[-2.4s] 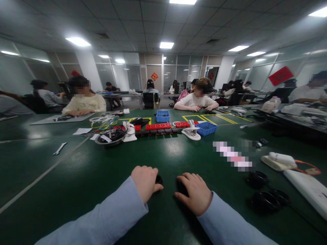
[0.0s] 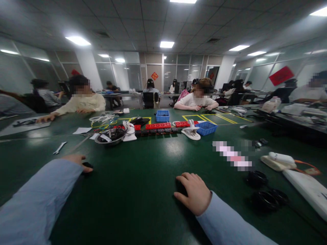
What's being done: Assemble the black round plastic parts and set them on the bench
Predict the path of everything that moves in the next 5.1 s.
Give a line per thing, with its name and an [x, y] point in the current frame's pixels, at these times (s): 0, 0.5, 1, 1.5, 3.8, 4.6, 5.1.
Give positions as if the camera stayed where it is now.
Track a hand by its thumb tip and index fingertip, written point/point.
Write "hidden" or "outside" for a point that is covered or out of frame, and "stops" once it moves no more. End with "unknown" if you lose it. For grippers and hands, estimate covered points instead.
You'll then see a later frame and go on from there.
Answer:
black plastic ring: [181, 186] [183, 187] [182, 186] [176, 192] [85, 160] [83, 163] [82, 166]
right hand: [176, 193]/[176, 179] [185, 195]/[177, 172] [186, 192]/[177, 182] [176, 203]/[173, 189] [170, 199]/[165, 191] [170, 198]/[166, 191] [170, 196]/[166, 191]

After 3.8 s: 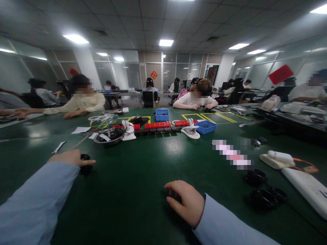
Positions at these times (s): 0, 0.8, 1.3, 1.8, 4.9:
black round plastic housing with ring: [255, 178] [255, 178] [255, 178] [255, 178] [181, 184]
right hand: [170, 198]/[165, 190] [170, 197]/[165, 190] [170, 195]/[165, 190] [169, 202]/[166, 197] [183, 187]/[182, 182]

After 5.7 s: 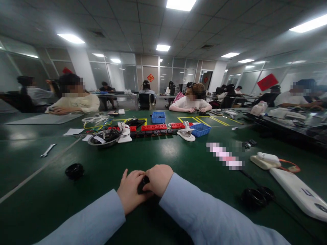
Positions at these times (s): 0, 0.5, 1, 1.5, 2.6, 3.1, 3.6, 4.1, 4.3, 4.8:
black round plastic housing with ring: [144, 184] [148, 176] [148, 176] [148, 177] [148, 178] [148, 178] [147, 178] [143, 180] [143, 181] [153, 184]
left hand: [150, 193]/[149, 178] [152, 188]/[154, 173] [150, 187]/[151, 175] [151, 188]/[152, 176] [152, 188]/[153, 174] [149, 189]/[152, 175] [151, 188]/[153, 177] [146, 186]/[153, 179] [147, 187]/[153, 180] [158, 198]/[158, 183]
right hand: [144, 189]/[147, 180] [148, 180]/[150, 173] [146, 180]/[150, 172] [146, 182]/[150, 173] [146, 183]/[151, 173] [146, 181]/[151, 172] [151, 183]/[148, 174] [148, 187]/[142, 192] [148, 183]/[145, 189] [152, 189]/[156, 176]

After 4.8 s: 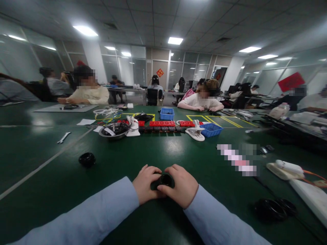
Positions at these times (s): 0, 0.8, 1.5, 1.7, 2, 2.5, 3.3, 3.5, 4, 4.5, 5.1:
black round plastic housing with ring: [163, 182] [160, 193] [167, 194] [165, 194] [165, 196] [160, 195] [165, 194] [165, 194] [164, 196] [160, 195] [168, 194]
left hand: [164, 195]/[165, 180] [168, 213]/[169, 194] [169, 210]/[170, 191] [167, 208]/[169, 191] [166, 206]/[170, 191] [168, 209]/[168, 195] [166, 206]/[170, 189] [166, 205]/[171, 189] [163, 203]/[170, 191] [168, 205]/[170, 190] [169, 208]/[170, 190]
right hand: [160, 186]/[164, 173] [171, 206]/[164, 211] [163, 198]/[166, 187] [165, 198]/[166, 189] [167, 201]/[163, 192] [172, 209]/[160, 210] [166, 198]/[168, 189] [166, 198]/[167, 188] [174, 205]/[164, 193] [171, 205]/[163, 209] [166, 198]/[168, 188]

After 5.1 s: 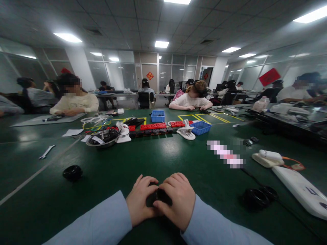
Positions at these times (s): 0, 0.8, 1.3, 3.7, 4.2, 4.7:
black round plastic housing with ring: [158, 197] [156, 200] [153, 200] [162, 200] [157, 200] [151, 201]
left hand: [161, 211]/[162, 193] [156, 207]/[162, 195] [157, 207]/[162, 193] [128, 215]/[135, 186] [161, 213]/[165, 191] [161, 217]/[164, 195]
right hand: [156, 202]/[158, 191] [162, 206]/[156, 198] [163, 209]/[153, 205] [155, 204]/[156, 183] [158, 203]/[153, 193] [164, 218]/[155, 226]

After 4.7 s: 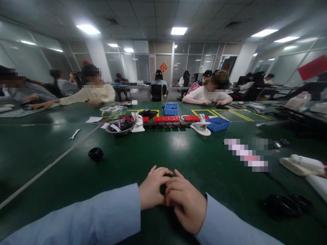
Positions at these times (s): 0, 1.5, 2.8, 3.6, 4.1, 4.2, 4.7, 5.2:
black round plastic housing with ring: [165, 189] [166, 190] [169, 192] [166, 192] [173, 191] [171, 193] [166, 193] [165, 192]
left hand: [173, 205]/[177, 185] [173, 205]/[176, 188] [169, 202]/[178, 186] [170, 199]/[176, 189] [174, 207]/[176, 188] [174, 206]/[176, 189] [170, 203]/[177, 186] [173, 207]/[179, 187]
right hand: [179, 206]/[170, 211] [178, 204]/[167, 201] [177, 200]/[170, 190] [170, 201]/[164, 210] [171, 191]/[171, 182] [171, 191]/[170, 187] [175, 204]/[163, 200] [176, 205]/[163, 203]

